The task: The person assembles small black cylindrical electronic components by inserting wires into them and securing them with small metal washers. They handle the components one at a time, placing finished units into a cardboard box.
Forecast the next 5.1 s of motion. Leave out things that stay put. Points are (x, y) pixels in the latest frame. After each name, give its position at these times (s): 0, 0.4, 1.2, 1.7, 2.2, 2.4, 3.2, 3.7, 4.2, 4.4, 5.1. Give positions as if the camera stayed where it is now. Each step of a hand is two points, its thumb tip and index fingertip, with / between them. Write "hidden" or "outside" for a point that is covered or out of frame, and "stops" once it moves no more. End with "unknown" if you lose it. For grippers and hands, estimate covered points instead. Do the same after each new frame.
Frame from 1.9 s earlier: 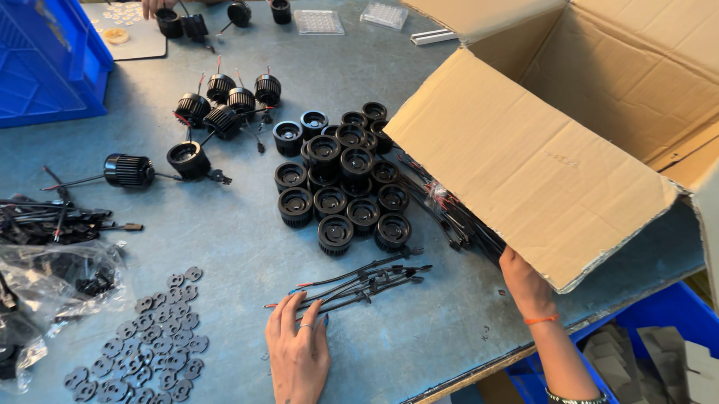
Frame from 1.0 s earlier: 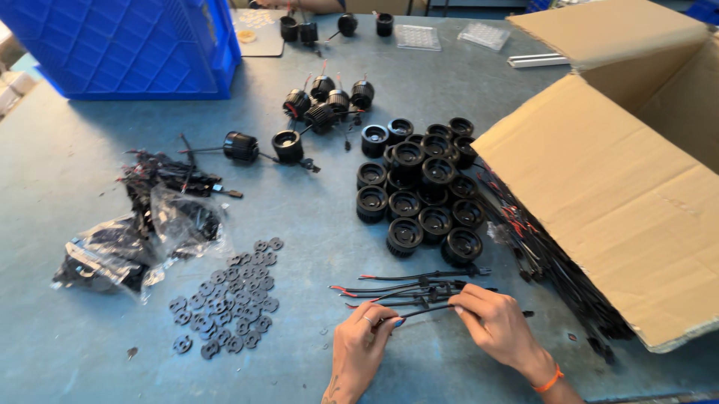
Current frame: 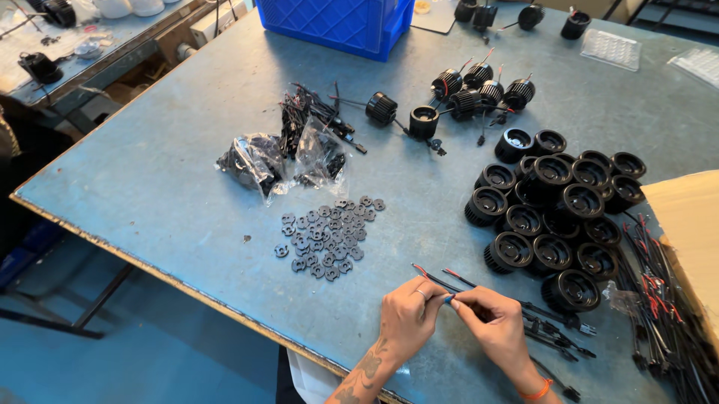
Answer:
black cable with red wire tips and connector: (508, 340) (513, 341) (514, 340) (514, 339) (511, 338) (509, 338) (511, 336) (512, 337) (519, 337) (524, 340) (530, 334)
flat dark notched washer: hidden hidden hidden hidden hidden hidden (356, 255) (359, 244) (445, 274) (458, 284) (451, 291)
left hand: (443, 293)/(441, 295) (447, 295)/(441, 294) (331, 171)/(334, 169) (331, 174)/(333, 171) (358, 210)/(361, 204) (361, 242)/(365, 235) (366, 260)/(358, 248) (367, 252)/(361, 247) (434, 273)/(439, 265) (451, 289)/(457, 267) (452, 295)/(453, 284)
right hand: (455, 304)/(454, 300) (460, 305)/(458, 301) (458, 308)/(458, 306) (459, 305)/(460, 304) (462, 305)/(461, 305) (460, 305)/(460, 306) (461, 306)/(459, 304) (460, 307)/(458, 304) (468, 302)/(465, 298) (470, 300)/(469, 294) (476, 301)/(477, 298)

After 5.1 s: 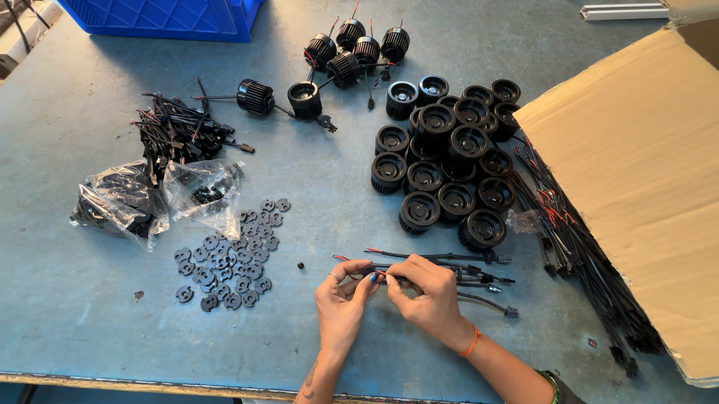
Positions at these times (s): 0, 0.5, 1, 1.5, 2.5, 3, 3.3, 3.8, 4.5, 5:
black cable with red wire tips and connector: (445, 292) (443, 289) (444, 292) (442, 293) (435, 291) (435, 290) (429, 286) stops
left hand: (371, 277)/(370, 264) (374, 279)/(368, 273) (376, 282)/(362, 264) (366, 276)/(362, 259) (363, 274)/(351, 256) (370, 279)/(357, 258) (361, 273)/(360, 260) (370, 280)/(373, 269) (374, 284)/(370, 262) (377, 282)/(374, 267)
right hand: (390, 278)/(390, 274) (385, 285)/(387, 279) (388, 284)/(388, 280) (390, 276)/(388, 270) (386, 283)/(384, 273) (390, 278)/(385, 270) (385, 282)/(385, 272) (385, 284)/(383, 275) (389, 281)/(394, 267) (392, 286)/(407, 277)

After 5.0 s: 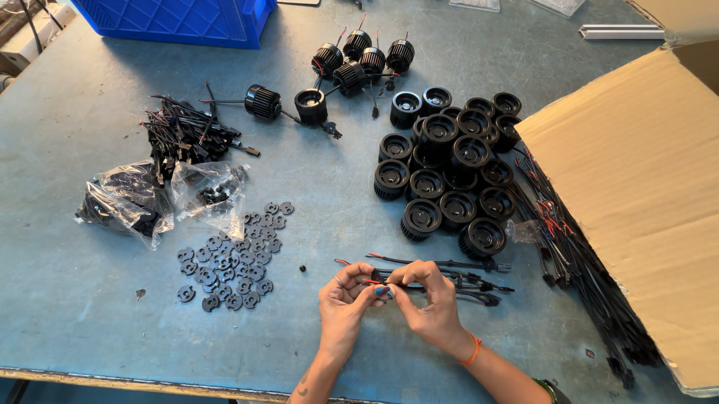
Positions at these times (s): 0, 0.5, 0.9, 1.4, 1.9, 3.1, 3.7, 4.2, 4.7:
small black rubber grommet: (302, 268) (302, 268) (302, 268) (302, 268) (302, 268) (367, 281) (369, 284) (375, 285) (376, 285)
left hand: (377, 285)/(375, 270) (369, 281)/(371, 272) (362, 278)/(366, 271) (328, 267)/(332, 264) (335, 280)/(333, 267) (364, 288)/(362, 275) (365, 287)/(368, 273) (368, 294)/(370, 280) (368, 291)/(370, 280)
right hand: (392, 289)/(408, 280) (388, 286)/(387, 269) (380, 292)/(382, 273) (389, 285)/(395, 269) (391, 278)/(385, 268) (389, 281)/(389, 275) (390, 287)/(379, 279) (388, 287)/(386, 279) (389, 283)/(388, 278)

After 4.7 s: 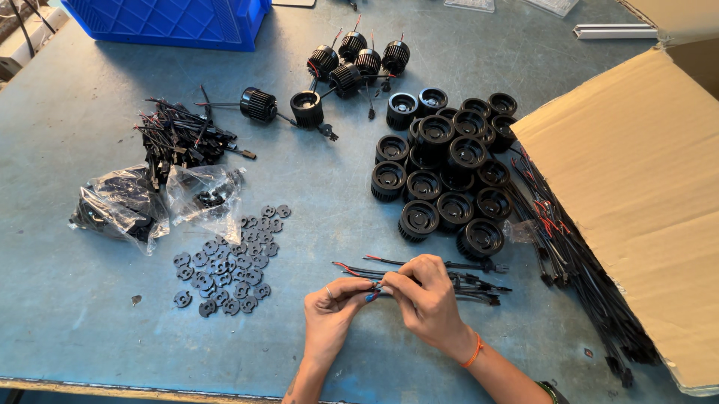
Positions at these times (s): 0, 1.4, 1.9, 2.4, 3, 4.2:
black cable with red wire tips and connector: (433, 293) (432, 293) (435, 294) (436, 294) (435, 309) (417, 327)
right hand: (388, 286)/(387, 281) (392, 288)/(380, 280) (389, 290)/(378, 277) (380, 299)/(381, 287) (380, 300)/(380, 289) (379, 309)/(378, 297)

